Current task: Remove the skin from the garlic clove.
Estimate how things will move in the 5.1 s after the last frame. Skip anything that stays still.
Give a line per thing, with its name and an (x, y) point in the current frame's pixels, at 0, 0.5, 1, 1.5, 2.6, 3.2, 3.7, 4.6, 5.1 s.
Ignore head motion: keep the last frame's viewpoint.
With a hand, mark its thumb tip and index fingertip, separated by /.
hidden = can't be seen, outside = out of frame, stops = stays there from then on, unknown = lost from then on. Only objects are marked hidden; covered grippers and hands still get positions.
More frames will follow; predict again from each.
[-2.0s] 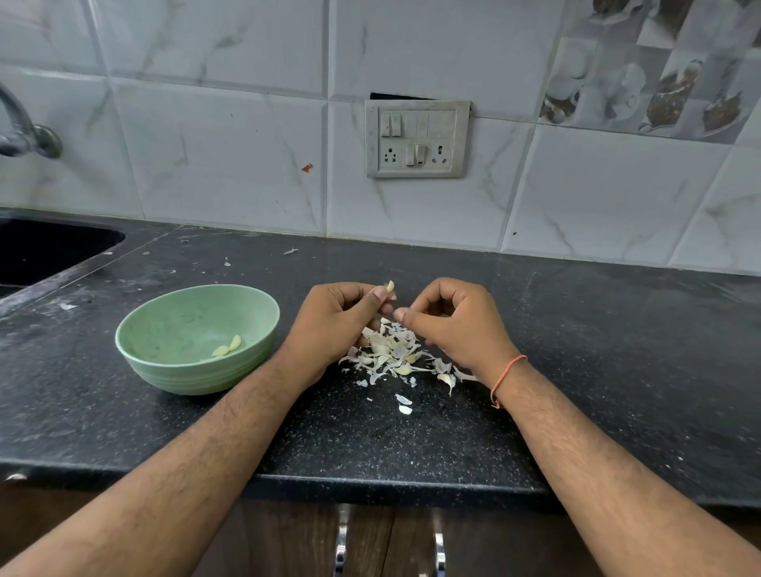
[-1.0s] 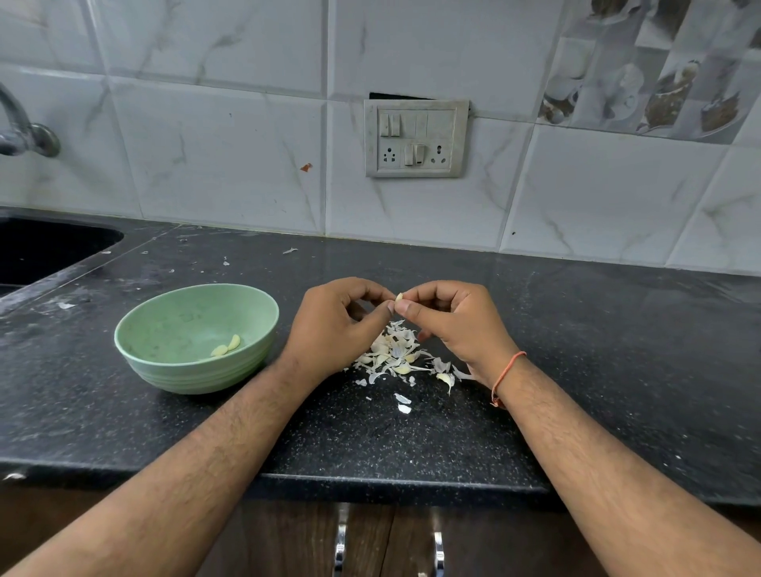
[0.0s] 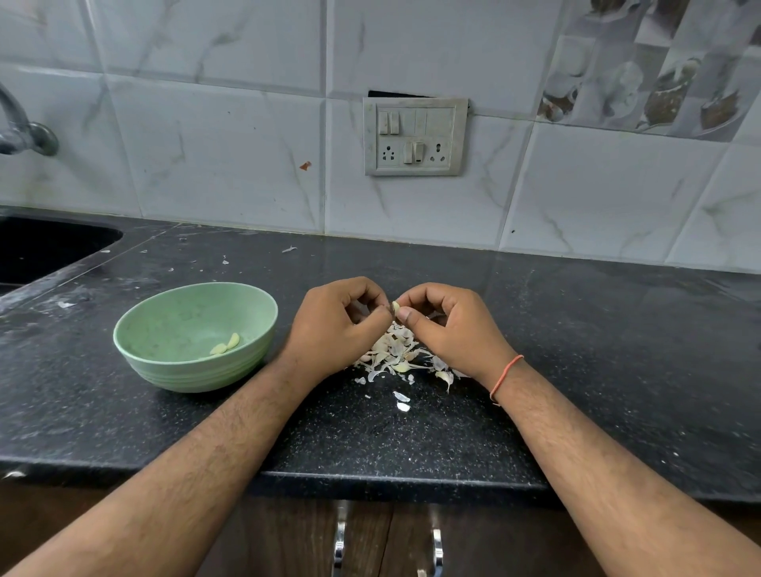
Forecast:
small garlic clove: (396, 308) (407, 300) (429, 315) (415, 315) (411, 314) (409, 313) (408, 322) (343, 297) (302, 282)
left hand: (389, 309)/(387, 316) (380, 315)/(396, 305) (422, 321)/(434, 301) (409, 314)/(412, 308) (407, 315)/(408, 321) (391, 323)/(402, 311) (408, 335)/(400, 341) (402, 316)/(390, 334) (296, 285)/(293, 285)
right hand: (401, 311)/(397, 309) (415, 302)/(408, 303) (438, 313)/(431, 323) (423, 310)/(425, 327) (417, 315)/(417, 316) (417, 318)/(417, 320) (418, 320)/(413, 329) (414, 325)/(419, 328) (310, 278)/(319, 290)

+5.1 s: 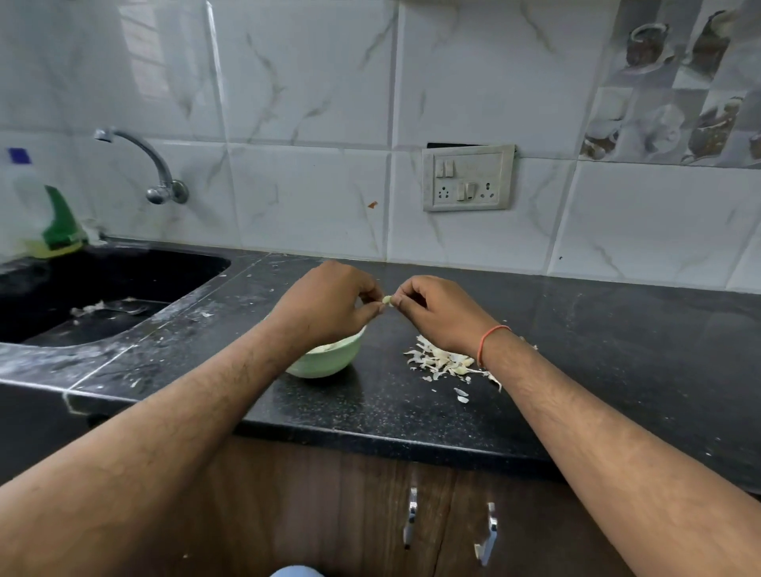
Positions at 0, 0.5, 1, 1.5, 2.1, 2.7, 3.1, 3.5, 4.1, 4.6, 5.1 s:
small garlic clove: (386, 300) (343, 327) (300, 353) stops
garlic clove: hidden hidden hidden hidden (444, 351) (455, 316) (457, 307) (455, 314) (454, 319) stops
left hand: (385, 301)/(381, 302) (329, 299)/(329, 304) (429, 318)/(446, 309) (447, 330)/(454, 332) (435, 344)/(440, 344) (454, 323)/(453, 319) (451, 319)/(453, 316) (454, 314)/(450, 302) (456, 317)/(457, 305) (455, 316)/(458, 305) (455, 322)/(459, 312)
right hand: (394, 296)/(399, 306) (355, 299)/(371, 314) (456, 349)/(455, 344) (473, 363)/(469, 358) (442, 352)/(449, 350) (461, 314)/(460, 311) (460, 314)/(459, 301) (454, 322)/(459, 297) (453, 324)/(456, 299) (457, 325)/(458, 301) (452, 325)/(454, 307)

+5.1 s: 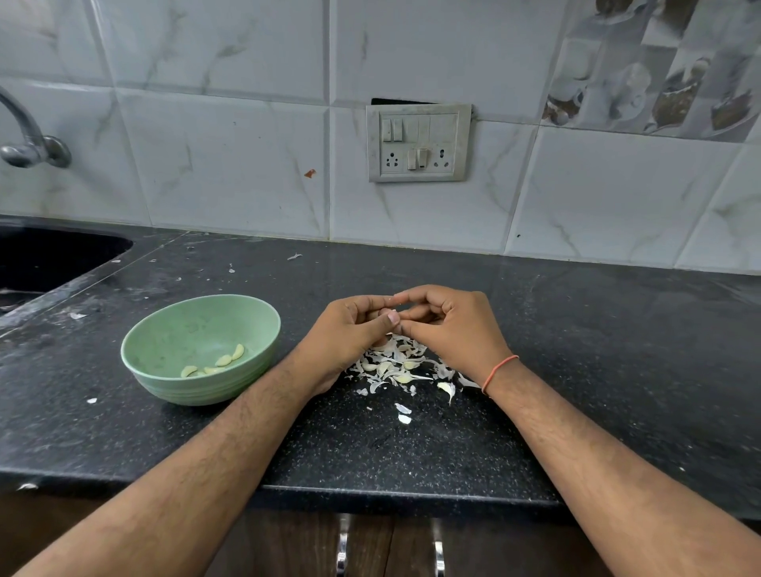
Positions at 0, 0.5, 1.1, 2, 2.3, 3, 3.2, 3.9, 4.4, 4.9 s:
garlic clove: (394, 316) (391, 312) (396, 306) (398, 310) (396, 312) (395, 303) (401, 306) hidden hidden (406, 296)
left hand: (397, 317)/(402, 304) (388, 308)/(402, 301) (395, 307)/(401, 300) (397, 308)/(400, 307) (395, 311)/(398, 312) (393, 297)/(394, 307) (396, 299)/(399, 313) (389, 304)/(398, 301) (405, 316)/(404, 303) (399, 304)/(394, 286)
right hand: (391, 324)/(394, 301) (391, 322)/(396, 300) (400, 315)/(400, 297) (399, 316)/(395, 305) (395, 317)/(389, 309) (395, 307)/(391, 293) (400, 309)/(396, 296) (434, 329)/(431, 334) (425, 294)/(422, 297) (412, 306)/(401, 297)

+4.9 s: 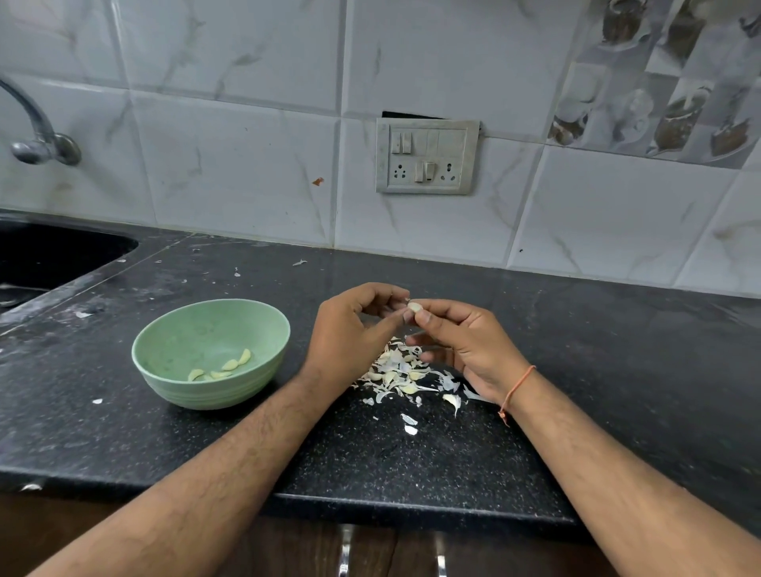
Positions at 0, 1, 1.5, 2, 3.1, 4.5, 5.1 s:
garlic clove: (415, 307) (433, 289) (408, 309) (406, 306) (406, 315) (412, 309) (412, 313)
left hand: (407, 315)/(403, 297) (405, 334)/(418, 297) (405, 312)/(406, 298) (403, 315)/(403, 300) (400, 321)/(398, 306) (409, 318)/(418, 312) (411, 318)/(420, 314)
right hand: (420, 317)/(409, 308) (438, 296)/(428, 290) (416, 310)/(404, 315) (417, 311)/(408, 306) (412, 321)/(403, 310) (421, 315)/(414, 304) (418, 311)/(414, 313)

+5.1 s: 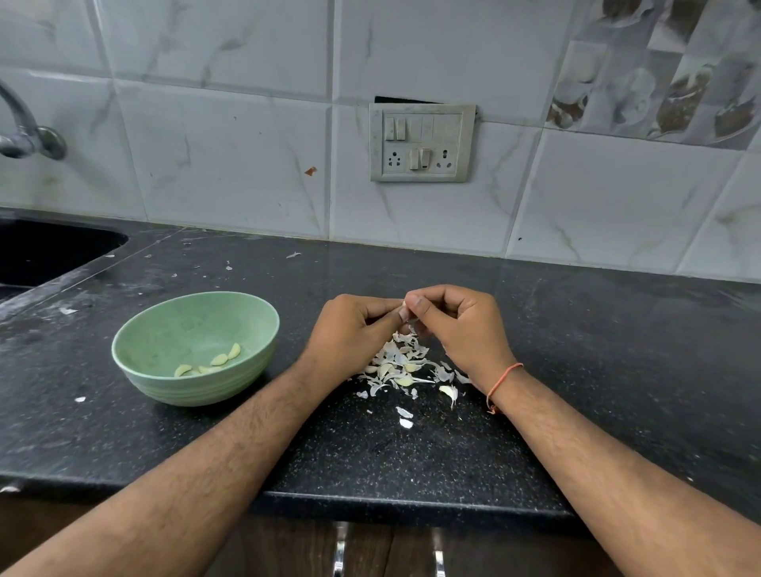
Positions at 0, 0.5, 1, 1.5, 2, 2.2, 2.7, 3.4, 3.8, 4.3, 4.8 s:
garlic clove: (407, 303) (406, 307) (409, 298) (409, 297) (400, 305) (398, 306) (406, 290) (400, 299) (390, 289) (406, 303) (407, 301)
left hand: (406, 308)/(415, 304) (404, 314)/(411, 313) (406, 311)/(410, 318) (400, 302)/(407, 283) (396, 309)/(402, 300) (393, 313)/(400, 300) (404, 300)/(405, 282) (395, 292)/(400, 292) (382, 282)/(391, 284) (399, 300)/(401, 294) (394, 301)/(392, 286)
right hand: (413, 301)/(409, 303) (415, 301)/(406, 303) (410, 308)/(411, 298) (413, 306)/(407, 295) (402, 318)/(396, 313) (400, 318)/(393, 314) (412, 299)/(403, 298) (403, 306)/(404, 317) (403, 325)/(406, 322) (403, 312)/(402, 299) (409, 311)/(406, 293)

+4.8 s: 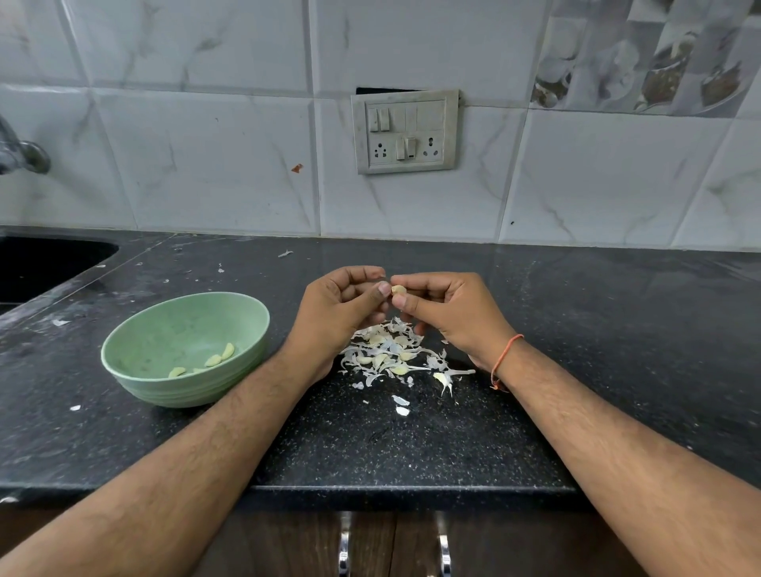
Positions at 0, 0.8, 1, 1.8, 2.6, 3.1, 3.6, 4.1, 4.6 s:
garlic clove: (398, 290) (410, 273) (404, 281) (402, 289) hidden hidden hidden (392, 287) (396, 287)
left hand: (385, 291)/(382, 277) (378, 303)/(396, 313) (388, 288)/(387, 295) (395, 297)/(391, 277) (349, 282)/(370, 269) (353, 287)/(370, 270) (384, 302)/(387, 274) (391, 300)/(381, 266) (385, 290)/(383, 263)
right hand: (400, 300)/(397, 282) (416, 280)/(404, 274) (411, 291)/(400, 279) (407, 299)/(401, 285) (420, 306)/(419, 310) (422, 290)/(417, 297) (412, 290)/(412, 295) (402, 282)/(393, 289) (407, 285)/(398, 291)

